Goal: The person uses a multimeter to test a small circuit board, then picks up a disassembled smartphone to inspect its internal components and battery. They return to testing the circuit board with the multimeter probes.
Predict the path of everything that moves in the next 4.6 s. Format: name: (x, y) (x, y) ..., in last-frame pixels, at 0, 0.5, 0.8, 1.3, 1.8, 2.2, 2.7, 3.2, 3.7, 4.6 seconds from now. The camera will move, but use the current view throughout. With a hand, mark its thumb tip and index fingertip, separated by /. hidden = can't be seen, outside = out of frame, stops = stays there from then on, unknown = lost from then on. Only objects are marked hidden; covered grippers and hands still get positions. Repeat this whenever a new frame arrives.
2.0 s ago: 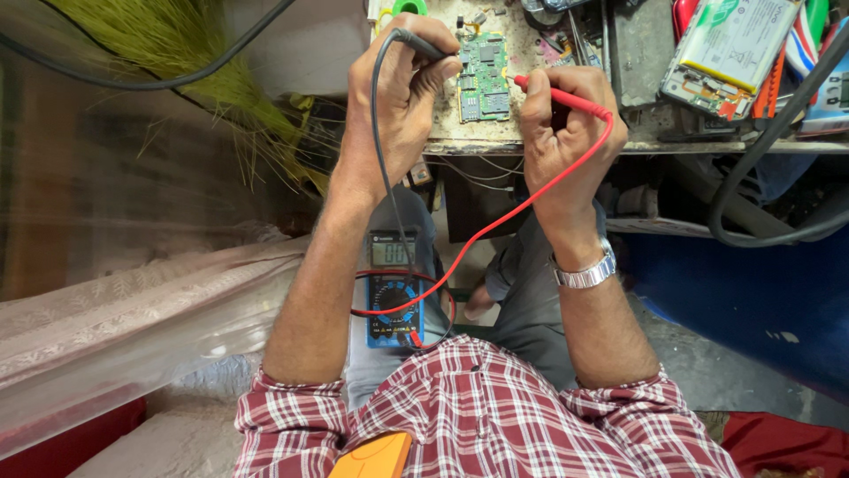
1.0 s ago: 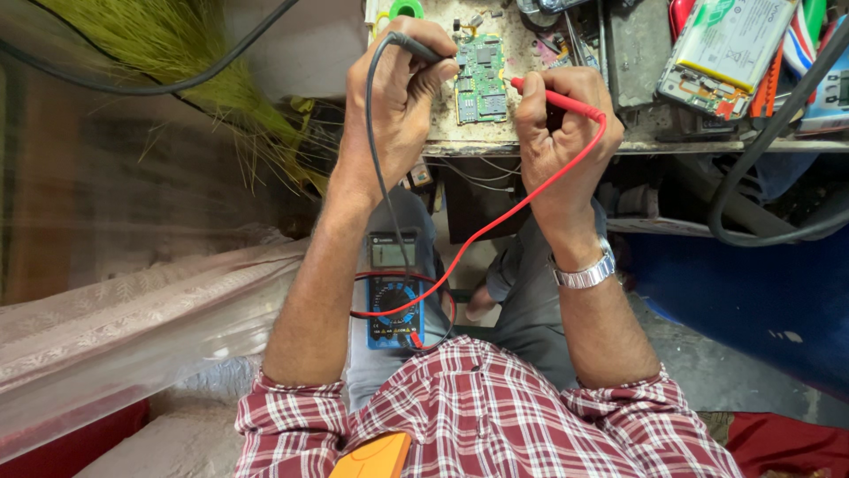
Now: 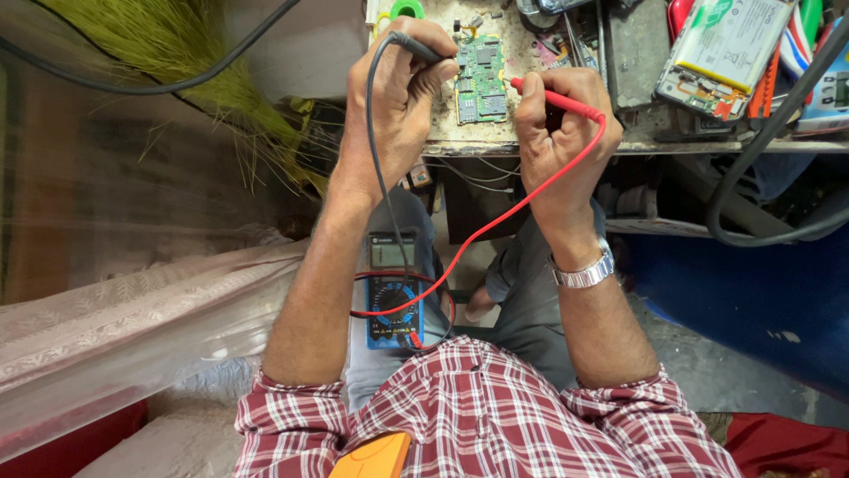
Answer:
red multimeter probe: (556, 100) (557, 99) (556, 99) (556, 100) (547, 98) (498, 180) (490, 196) (542, 68) (535, 68) (533, 67)
right hand: (531, 77)/(535, 86) (532, 76)/(535, 86) (531, 76)/(534, 86) (529, 77)/(533, 86) (515, 79)/(521, 74) (479, 156)/(470, 147) (480, 169)/(463, 166) (504, 59)/(509, 64) (497, 62)/(505, 61) (495, 62)/(503, 61)

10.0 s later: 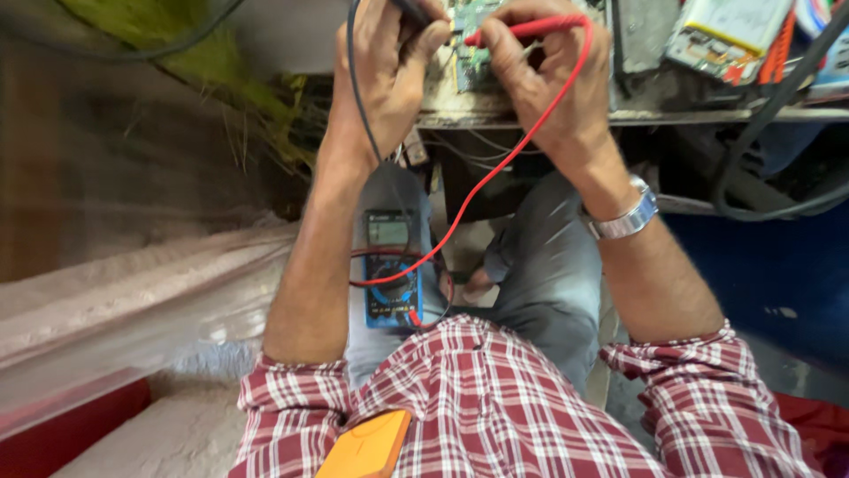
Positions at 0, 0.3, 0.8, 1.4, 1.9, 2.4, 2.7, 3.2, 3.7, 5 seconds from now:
small green circuit board: (480, 48) (480, 48) (480, 48) (480, 48) (480, 48) (480, 48) (480, 48) (480, 48) (480, 48) (473, 109)
red multimeter probe: (527, 29) (526, 37) (551, 15) (535, 13) (545, 11) (546, 12) (545, 12) (596, 111) (442, 286) (422, 319)
black multimeter probe: (414, 9) (416, 18) (405, 1) (405, 2) (405, 1) outside (405, 0) (371, 43) (395, 263) (410, 285)
left hand: (441, 29)/(429, 17) (448, 32)/(434, 21) (445, 31)/(435, 19) (448, 32)/(437, 16) (449, 32)/(439, 20) (449, 32)/(437, 19) (450, 32)/(438, 19) (441, 41)/(436, 28) (395, 267)/(395, 249) (422, 157)/(441, 121)
right hand: (488, 26)/(494, 22) (486, 26)/(498, 27) (512, 10)/(512, 9) (485, 19)/(495, 1) (501, 8)/(507, 8) (500, 8)/(507, 11) (501, 8)/(508, 10) (542, 83)/(537, 106) (444, 296)/(440, 251) (499, 158)/(515, 96)

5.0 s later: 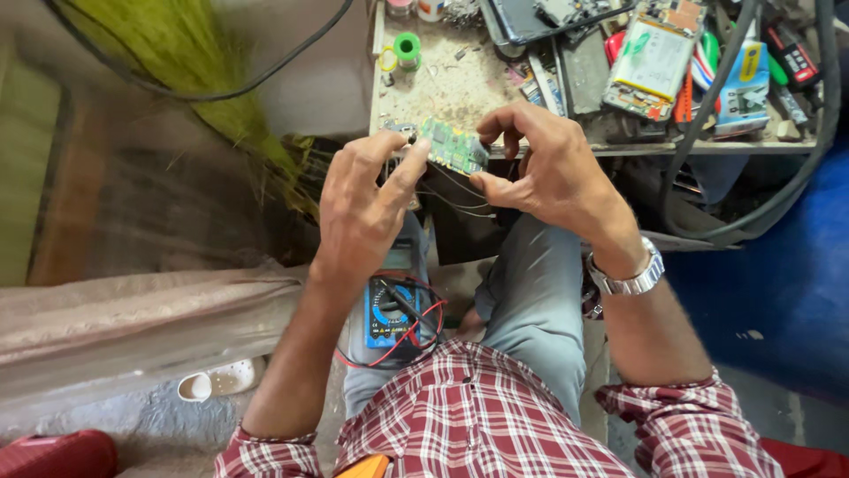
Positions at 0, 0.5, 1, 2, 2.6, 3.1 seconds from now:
disassembled smartphone with exposed battery: (653, 60) (670, 54) (667, 47) (657, 42) stops
flat grey rectangular block: (586, 77) (586, 77) (586, 77) (586, 77) (583, 65) (608, 87)
right hand: (473, 180)/(482, 130) (618, 103)/(646, 89) (646, 126)/(659, 66) (557, 103)/(596, 77) (565, 93)/(613, 60) (603, 110)/(635, 83)

